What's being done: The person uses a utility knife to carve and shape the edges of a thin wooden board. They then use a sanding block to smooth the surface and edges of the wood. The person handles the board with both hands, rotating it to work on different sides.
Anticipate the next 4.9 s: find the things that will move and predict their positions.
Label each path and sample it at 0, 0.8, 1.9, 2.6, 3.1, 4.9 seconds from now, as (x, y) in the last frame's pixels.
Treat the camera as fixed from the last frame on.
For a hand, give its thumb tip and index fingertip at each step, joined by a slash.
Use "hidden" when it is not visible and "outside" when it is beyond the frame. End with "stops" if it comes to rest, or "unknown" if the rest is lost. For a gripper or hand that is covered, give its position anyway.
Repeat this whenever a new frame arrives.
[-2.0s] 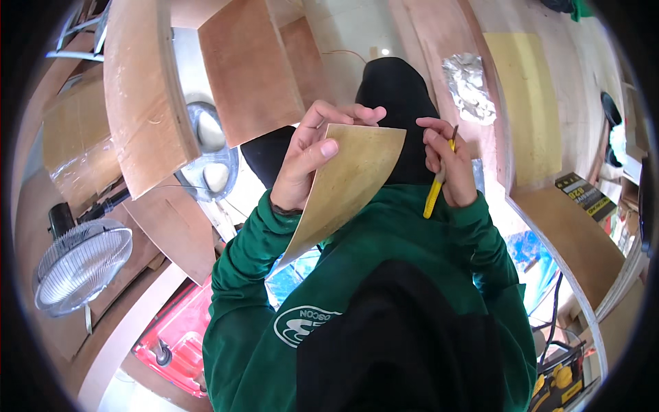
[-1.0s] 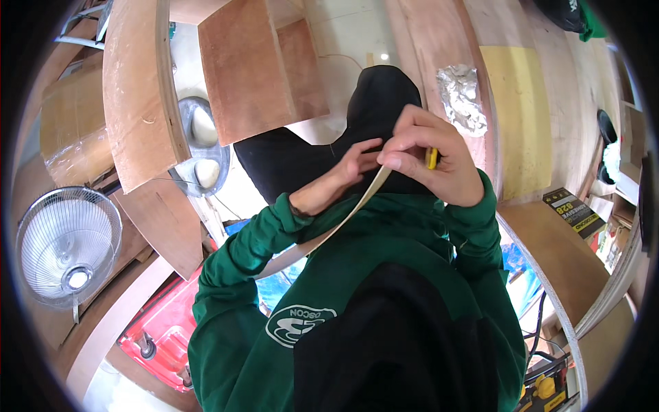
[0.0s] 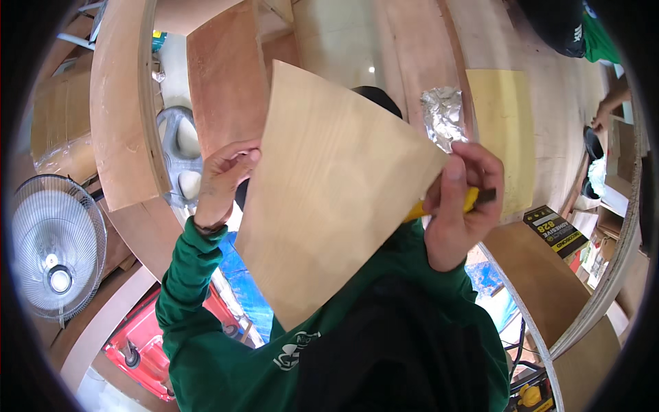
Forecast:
thin light wood veneer sheet: (329, 185) (324, 90) (548, 52) (56, 179) outside hidden
yellow utility knife: (453, 202) (459, 78) hidden (509, 41) (519, 37) hidden
left hand: (254, 156)/(260, 141) (223, 114)/(223, 96) (326, 133)/(381, 120) (70, 267)/(56, 230) unknown
right hand: (446, 160)/(456, 147) (466, 16)/(462, 20) unknown

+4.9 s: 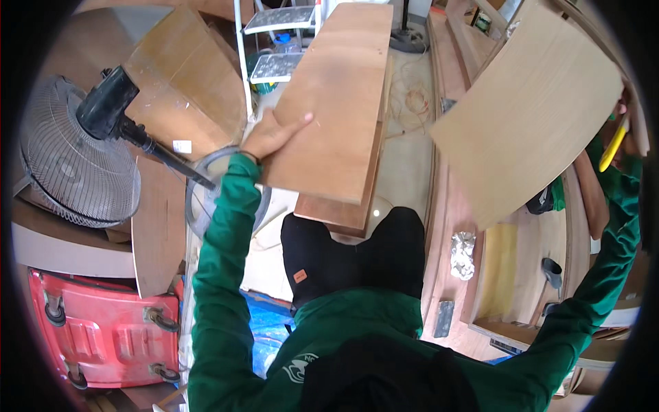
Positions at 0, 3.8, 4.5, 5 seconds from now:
left hand: (297, 110)/(283, 111) (408, 151)/(405, 138) (241, 172)/(253, 163) (180, 201)/(219, 160)

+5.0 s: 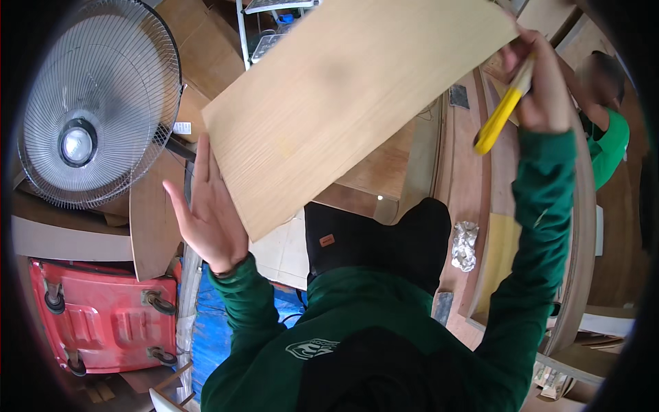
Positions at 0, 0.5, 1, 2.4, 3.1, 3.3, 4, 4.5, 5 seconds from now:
thin light wood veneer sheet: (340, 98) (357, 130) (360, 128) (405, 141) (372, 128) (366, 128) (372, 128) stops
yellow utility knife: (505, 106) (451, 230) (433, 249) (468, 250) (430, 247) (426, 273) outside hidden hidden
left hand: (166, 182)/(209, 139) (214, 114)/(224, 92) (230, 89)/(239, 73) (388, 135)/(377, 114) (362, 132)/(354, 121) (361, 144)/(359, 131) outside unknown
right hand: (527, 32)/(508, 23) (477, 176)/(469, 160) (448, 202)/(447, 180) (463, 256)/(468, 251) (426, 258)/(430, 254) (417, 293)/(425, 287) outside outside outside

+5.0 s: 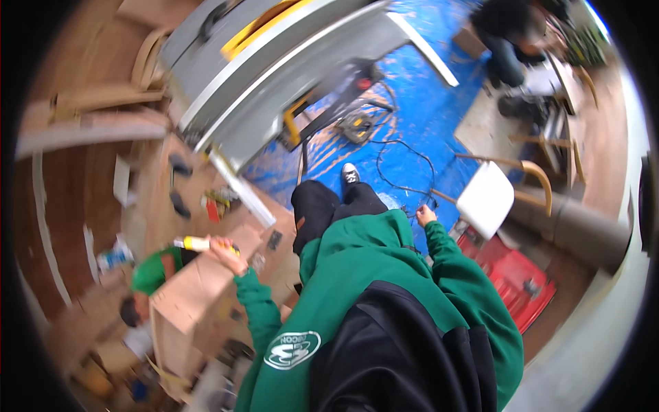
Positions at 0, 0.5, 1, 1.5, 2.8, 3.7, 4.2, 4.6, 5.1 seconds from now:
yellow utility knife: (204, 245) (266, 257) (318, 279) (308, 271) (440, 247) (402, 165) (378, 89) (399, 90) (419, 193)
left hand: (209, 238)/(209, 236) (272, 252)/(275, 250) (325, 275)/(326, 275) (313, 270)/(317, 269) (435, 241)/(440, 236) (404, 175)/(397, 171) (388, 95)/(387, 92) (417, 89)/(408, 96) (434, 197)/(435, 202)
right hand: (414, 211)/(417, 210) (327, 155)/(327, 171) (272, 168)/(272, 193) (272, 156)/(277, 180) (299, 273)/(303, 267) (428, 284)/(426, 282) (442, 237)/(440, 237) (484, 159)/(481, 160) (477, 57)/(476, 58)

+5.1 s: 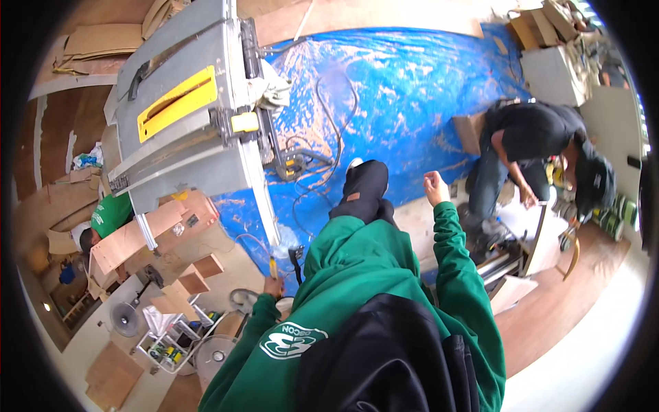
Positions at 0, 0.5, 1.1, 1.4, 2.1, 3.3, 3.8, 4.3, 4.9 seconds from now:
yellow utility knife: (273, 268) hidden hidden hidden hidden outside (319, 7) outside outside
left hand: (282, 278)/(282, 281) (341, 231)/(338, 237) (376, 150)/(372, 160) (357, 110)/(356, 118) (279, 45)/(275, 52) outside/(291, 1) (331, 0)/(331, 9) outside outside
right hand: (424, 178)/(424, 177) (434, 115)/(437, 116) (410, 9)/(414, 13) outside outside outside outside outside outside

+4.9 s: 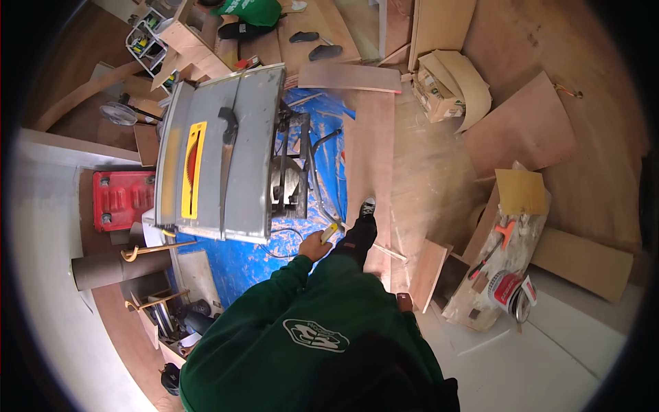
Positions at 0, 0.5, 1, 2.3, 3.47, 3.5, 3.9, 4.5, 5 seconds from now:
yellow utility knife: (328, 233) (331, 219) (306, 278) (157, 267) (144, 184) (144, 182) (138, 141) (137, 131) (138, 126)
left hand: (329, 244)/(324, 239) (330, 229)/(327, 225) (305, 287)/(305, 280) (159, 269)/(159, 269) (145, 188)/(145, 189) (146, 185)/(146, 186) (139, 145)/(139, 146) (136, 133)/(137, 134) (137, 129)/(138, 131)
right hand: (396, 293)/(396, 291) (396, 261)/(394, 259) (394, 295)/(397, 297) (147, 252)/(146, 249) (145, 167)/(148, 164) (147, 160)/(150, 157) (158, 148)/(163, 143) (154, 129)/(159, 128) (165, 130)/(172, 132)

